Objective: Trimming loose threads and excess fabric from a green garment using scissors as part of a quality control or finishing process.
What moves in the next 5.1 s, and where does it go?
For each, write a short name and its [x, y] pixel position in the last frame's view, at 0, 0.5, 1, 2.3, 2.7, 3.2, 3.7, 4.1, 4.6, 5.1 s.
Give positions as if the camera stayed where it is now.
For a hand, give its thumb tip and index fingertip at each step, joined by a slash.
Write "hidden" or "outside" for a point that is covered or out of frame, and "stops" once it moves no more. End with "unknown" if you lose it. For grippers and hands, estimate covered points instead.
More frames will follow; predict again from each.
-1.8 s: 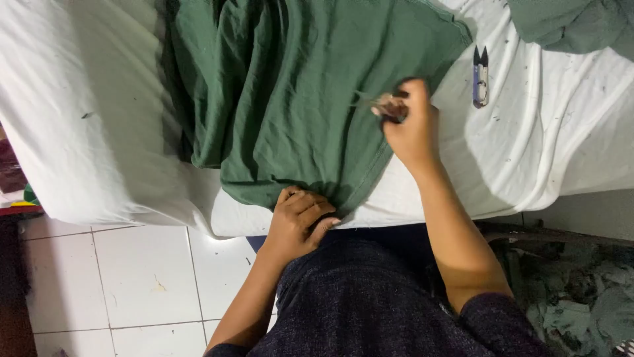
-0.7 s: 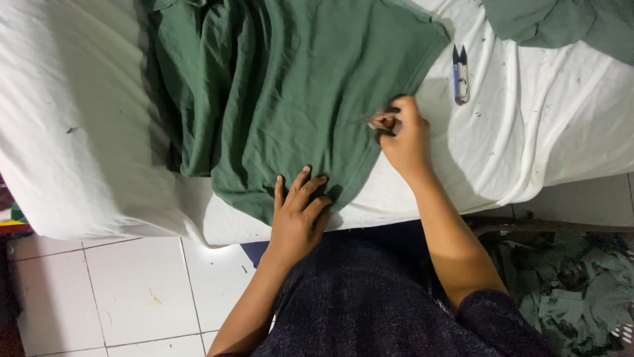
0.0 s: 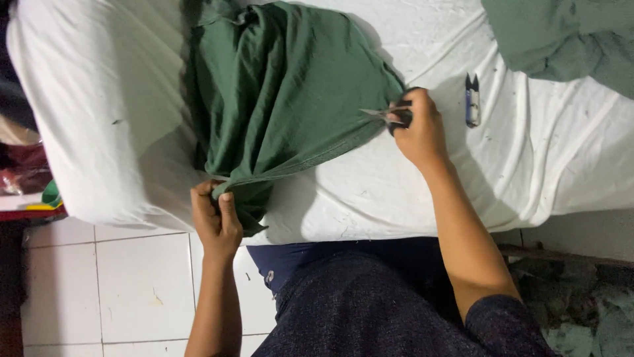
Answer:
green polo shirt: [282, 99] [309, 168] [292, 123] [303, 144] [299, 139] [301, 140] [294, 145] [303, 140] [283, 137] [293, 147]
black-handled scissors: [391, 112] [521, 232] [445, 83] [332, 160] [317, 159] [343, 184] [303, 132] [350, 154] [364, 162] [354, 151]
left hand: [221, 193]/[218, 189] [242, 236]/[253, 232] [191, 127]/[171, 110] [225, 152]/[225, 147] [259, 163]/[253, 156] [256, 159]/[255, 165] [262, 213]/[258, 214] [233, 162]/[224, 145] [249, 202]/[253, 190] [260, 143]/[258, 145]
right hand: [389, 116]/[404, 101] [489, 251]/[512, 227] [424, 90]/[461, 77] [329, 162]/[333, 150] [316, 159]/[325, 148] [325, 194]/[332, 179] [303, 131]/[306, 127] [325, 150]/[347, 145] [339, 164]/[357, 154] [340, 154]/[356, 136]

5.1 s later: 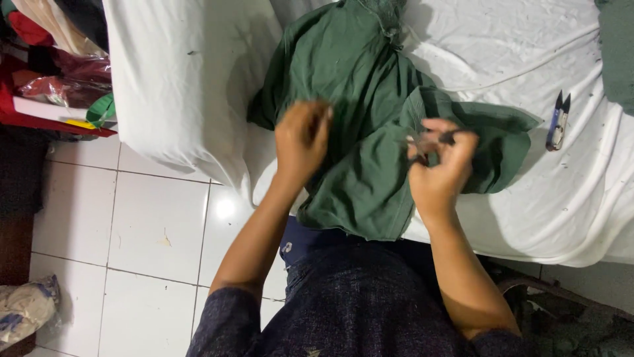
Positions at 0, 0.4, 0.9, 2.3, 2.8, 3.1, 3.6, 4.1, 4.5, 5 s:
green polo shirt: [367, 124] [360, 122] [358, 126] [369, 133] [367, 133] [367, 135] [371, 132] [385, 137] [381, 134] [344, 94]
black-handled scissors: [428, 144] [388, 78] [407, 86] [435, 234] [380, 216] [373, 215] [457, 206] [418, 138] [412, 122] [395, 71]
left hand: [332, 111]/[329, 113] [332, 55]/[330, 56] [308, 195]/[305, 209] [279, 132]/[269, 119] [265, 144]/[266, 135] [270, 146]/[275, 136] [292, 174]/[295, 141] [330, 189]/[338, 183] [364, 89]/[339, 68] [304, 35]/[312, 35]
right hand: [410, 143]/[439, 129] [372, 81]/[393, 71] [384, 79]/[409, 78] [411, 242]/[426, 227] [374, 211]/[382, 204] [366, 204]/[374, 209] [427, 198]/[452, 196] [410, 146]/[437, 130] [411, 145]/[436, 118] [393, 92]/[404, 64]

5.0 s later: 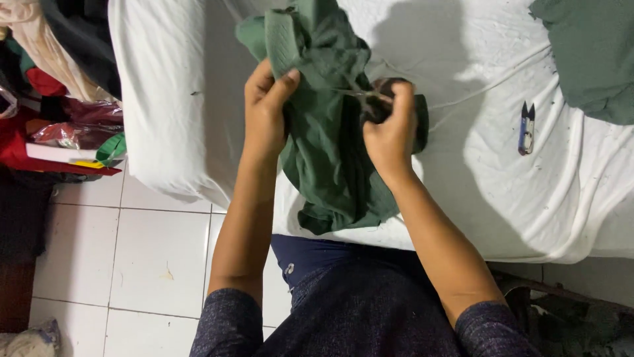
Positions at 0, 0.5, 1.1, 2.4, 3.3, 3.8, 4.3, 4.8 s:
green polo shirt: [332, 119] [344, 115] [357, 125] [365, 103] [354, 133] [361, 130] [350, 125] [355, 117]
black-handled scissors: [373, 97] [365, 127] [413, 136] [462, 137] [402, 167] [399, 235] [401, 130] [466, 180]
left hand: [294, 73]/[301, 73] [352, 136]/[351, 116] [394, 180]/[393, 165] [308, 164]/[321, 144] [332, 201]/[334, 178] [343, 178]/[337, 170] [351, 177]/[346, 161] [391, 147]/[392, 131]
right hand: [374, 115]/[380, 91] [350, 120]/[366, 118] [382, 134]/[419, 93] [436, 140]/[482, 121] [399, 171]/[406, 160] [405, 253]/[396, 235] [400, 135]/[416, 126] [434, 168]/[460, 171]

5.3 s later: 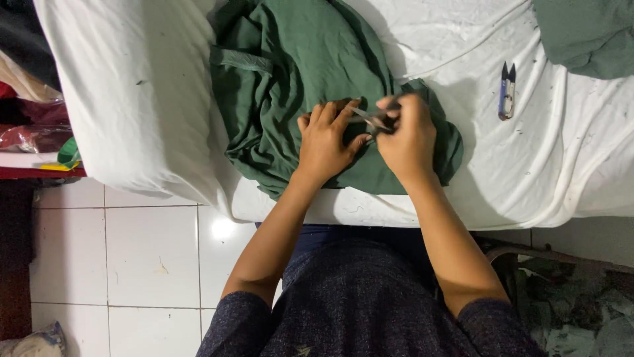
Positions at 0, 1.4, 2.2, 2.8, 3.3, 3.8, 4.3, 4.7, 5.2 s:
green polo shirt: [322, 94] [332, 132] [347, 139] [339, 143] [347, 141] [350, 137] [348, 143] [346, 136] [337, 143]
black-handled scissors: [377, 121] [447, 120] [463, 118] [362, 122] [412, 98] [480, 97] [406, 197] [347, 193] [356, 116]
left hand: [368, 138]/[358, 102] [261, 129]/[250, 122] [262, 137]/[255, 124] [294, 137]/[291, 121] [305, 126]/[299, 105] [301, 124]/[296, 106] [294, 139]/[297, 132] [297, 173]/[300, 164] [300, 121]/[302, 119]
right hand: [373, 117]/[384, 106] [420, 123]/[451, 113] [458, 123]/[475, 110] [363, 122]/[366, 108] [409, 100]/[423, 86] [454, 84]/[481, 91] [384, 210]/[393, 194] [334, 185]/[338, 183] [347, 121]/[362, 108]

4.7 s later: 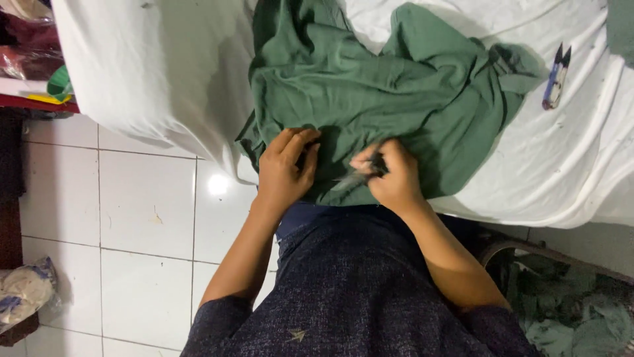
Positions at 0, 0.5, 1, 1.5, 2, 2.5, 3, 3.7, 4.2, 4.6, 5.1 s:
green polo shirt: [376, 109] [364, 116] [360, 119] [364, 114] [359, 110] [364, 110] [378, 71] [371, 86] [360, 89] [372, 90] [374, 83]
black-handled scissors: [365, 172] [389, 87] [371, 92] [323, 77] [400, 111] [467, 62] [441, 91] [413, 123] [410, 50] [520, 52] [493, 72]
left hand: [316, 143]/[320, 134] [325, 84]/[328, 82] [262, 111]/[262, 120] [255, 74]/[254, 71] [246, 104]/[243, 106] [296, 119]/[289, 102] outside [320, 130]/[313, 129] [314, 76]/[318, 73] [321, 57]/[320, 59] [343, 164]/[334, 166]
right hand: [351, 161]/[357, 160] [376, 92]/[397, 79] [348, 94]/[371, 82] [334, 89]/[340, 64] [366, 117]/[393, 108] [433, 67]/[465, 52] unknown

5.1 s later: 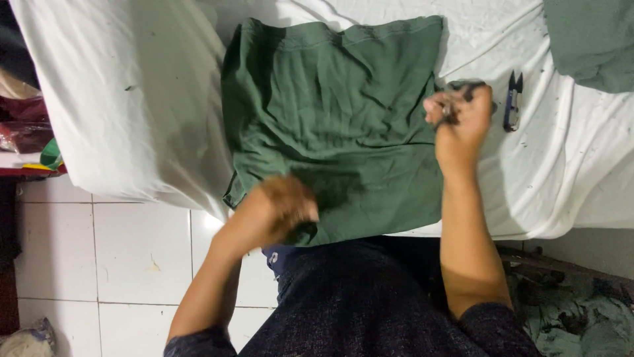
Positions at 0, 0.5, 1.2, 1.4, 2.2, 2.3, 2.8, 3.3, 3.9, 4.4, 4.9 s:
green polo shirt: [337, 134] [337, 134] [349, 136] [350, 132] [344, 133] [344, 133] [342, 131] [330, 112] [334, 125] [342, 135] [344, 152]
black-handled scissors: [451, 106] [466, 163] [487, 77] [495, 116] [476, 74] [490, 88] [446, 75] [451, 6] [429, 105] [414, 117] [406, 225]
left hand: [321, 208]/[314, 210] [339, 198]/[334, 190] [298, 77]/[300, 80] [289, 83]/[290, 84] [294, 79]/[292, 83] [295, 79]/[294, 81] [250, 91]/[214, 64] [195, 17]/[188, 9] [229, 119]/[227, 116] [252, 172]/[232, 153] [248, 162]/[247, 155]
right hand: [426, 99]/[455, 96] [435, 170]/[456, 160] [476, 94]/[501, 80] [466, 113]/[490, 115] [463, 86]/[481, 75] [465, 87]/[489, 91] [418, 93]/[455, 74] [429, 13]/outside [427, 113]/[444, 99] [408, 120]/[420, 110] [382, 226]/[393, 209]

